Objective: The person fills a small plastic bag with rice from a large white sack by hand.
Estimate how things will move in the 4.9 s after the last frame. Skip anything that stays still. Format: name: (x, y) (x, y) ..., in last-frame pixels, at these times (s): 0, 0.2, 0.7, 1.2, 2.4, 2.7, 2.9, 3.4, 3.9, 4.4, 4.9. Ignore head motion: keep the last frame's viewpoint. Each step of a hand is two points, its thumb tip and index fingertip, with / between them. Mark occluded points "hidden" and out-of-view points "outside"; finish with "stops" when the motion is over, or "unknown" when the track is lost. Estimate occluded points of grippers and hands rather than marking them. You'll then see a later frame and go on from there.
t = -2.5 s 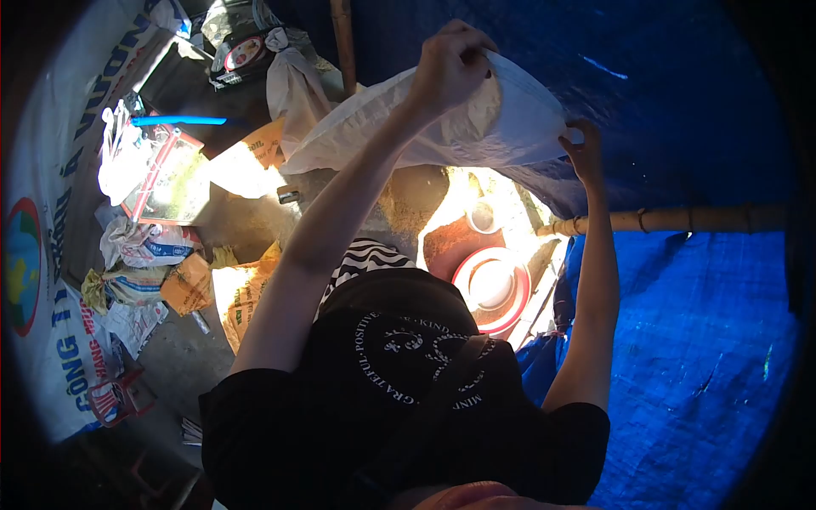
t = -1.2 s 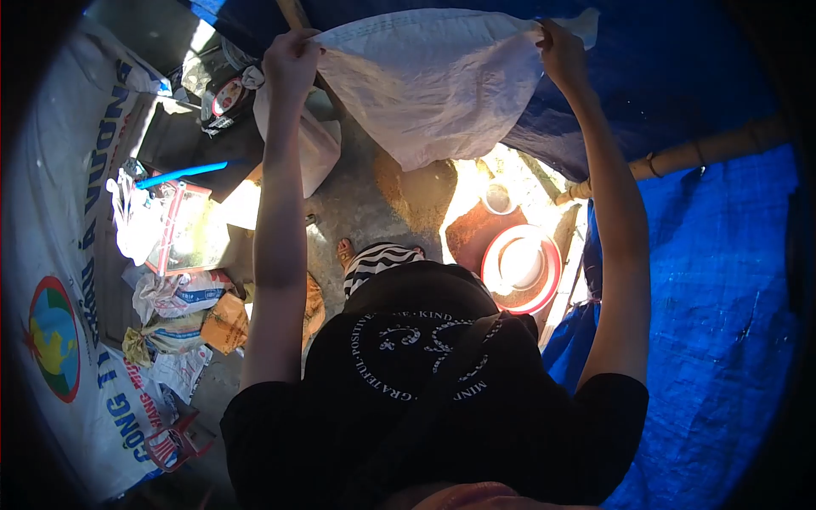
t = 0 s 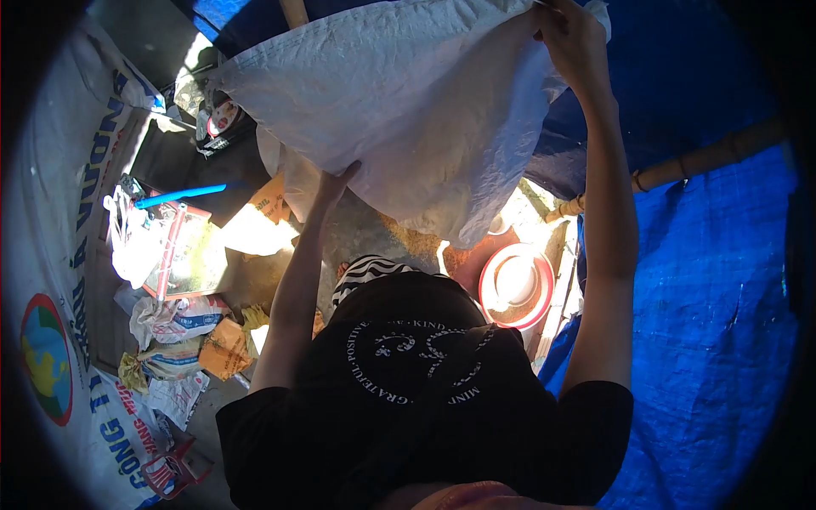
empty white woven sack: (408, 112) (412, 89) (363, 60) (329, 117) (357, 102) (384, 135) (396, 131) (414, 114) (394, 128) (392, 129) (374, 130)
left hand: (367, 169)/(343, 145) (331, 120)/(324, 107) (265, 23)/(285, 24) (288, 55)/(294, 66) (216, 84)/(225, 89) (234, 82)/(250, 83) (246, 89)/(255, 87) (261, 90)/(259, 73) (243, 104)/(240, 96) (280, 108)/(263, 56) (320, 88)/(313, 86)
right hand: (547, 6)/(542, 0) (605, 15)/(596, 12) (593, 74)/(597, 78) (406, 147)/(406, 152) (491, 81)/(482, 88) (510, 93)/(507, 88) (519, 100)/(524, 88) (552, 83)/(560, 76) (504, 93)/(507, 65) (444, 55)/(443, 46) (458, 199)/(485, 115)

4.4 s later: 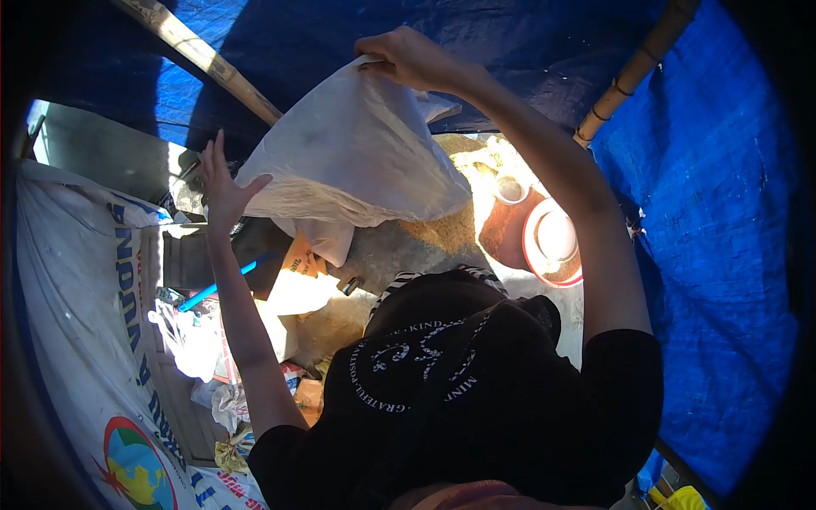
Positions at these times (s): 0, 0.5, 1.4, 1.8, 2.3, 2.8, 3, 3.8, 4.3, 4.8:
empty white woven sack: (357, 153) (348, 160) (338, 159) (410, 197) (426, 202) (350, 163) (320, 178) (384, 162) (380, 149) (368, 168)
left hand: (260, 178)/(224, 143) (284, 147)/(279, 148) (248, 171)/(241, 147) (321, 197)/(316, 152) (360, 214)/(358, 187) (280, 156)/(282, 167) (226, 156)/(235, 151) (237, 181)/(248, 171) (237, 177)/(226, 160) (324, 165)/(285, 120)
right hand: (365, 69)/(361, 61) (445, 185)/(433, 99) (391, 144)/(381, 126) (377, 172)/(365, 158) (393, 167)/(375, 153) (466, 151)/(475, 154) (434, 183)/(429, 198) (496, 51)/(503, 46) (491, 90)/(493, 59) (391, 94)/(399, 86)

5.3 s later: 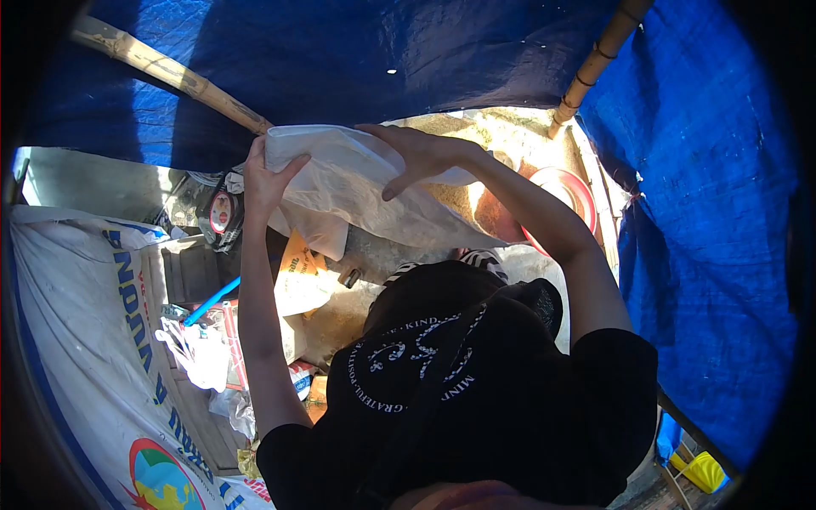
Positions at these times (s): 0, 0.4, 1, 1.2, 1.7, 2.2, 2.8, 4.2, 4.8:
empty white woven sack: (357, 182) (339, 185) (380, 163) (354, 131) (380, 134) (351, 137) (308, 207) (327, 166) (342, 175)
left hand: (305, 154)/(292, 140) (252, 144)/(253, 145) (284, 194)/(269, 172) (266, 194)/(257, 167) (260, 177)/(264, 159) (243, 178)/(256, 165) (252, 199)/(257, 195) (219, 178)/(227, 168) (243, 195)/(247, 185)
right hand: (385, 192)/(363, 127) (421, 139)/(423, 137) (385, 102)/(392, 93) (400, 58)/(403, 43) outside (507, 8)/(500, 12) (434, 124)/(421, 139) (407, 89)/(405, 94) (424, 98)/(428, 81)

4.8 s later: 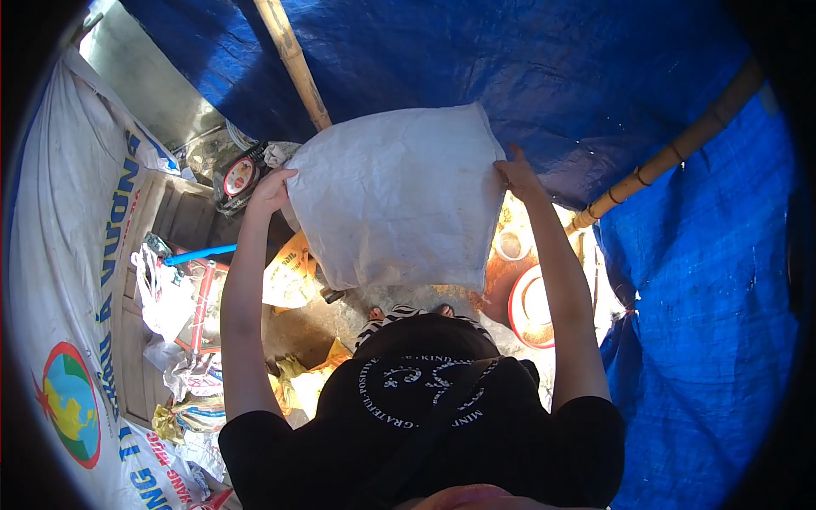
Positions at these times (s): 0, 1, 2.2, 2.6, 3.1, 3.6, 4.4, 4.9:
empty white woven sack: (395, 198) (407, 162) (431, 179) (441, 187) (447, 201) (430, 204) (449, 157) (444, 165)
right hand: (494, 164)/(500, 151) (515, 145)/(515, 129) (472, 184)/(478, 153) (473, 202)/(491, 168) (478, 191)/(487, 182) (467, 204)/(469, 186) (493, 166)/(490, 153) (485, 210)/(500, 174)

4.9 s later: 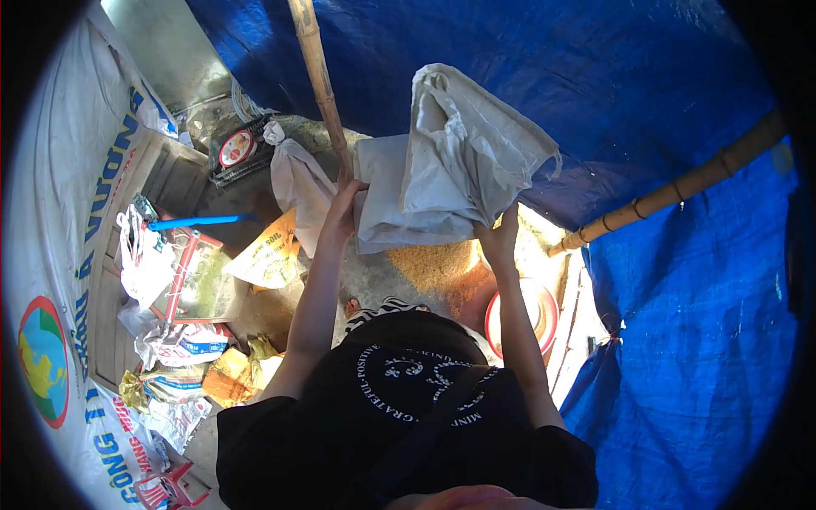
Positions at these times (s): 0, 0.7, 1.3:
empty white woven sack: (446, 166) (469, 187) (425, 182)
left hand: (367, 176)/(370, 166) (393, 210)/(410, 184) (382, 172)/(410, 176)
right hand: (482, 219)/(503, 185) (517, 207)/(522, 193) (456, 241)/(457, 212)

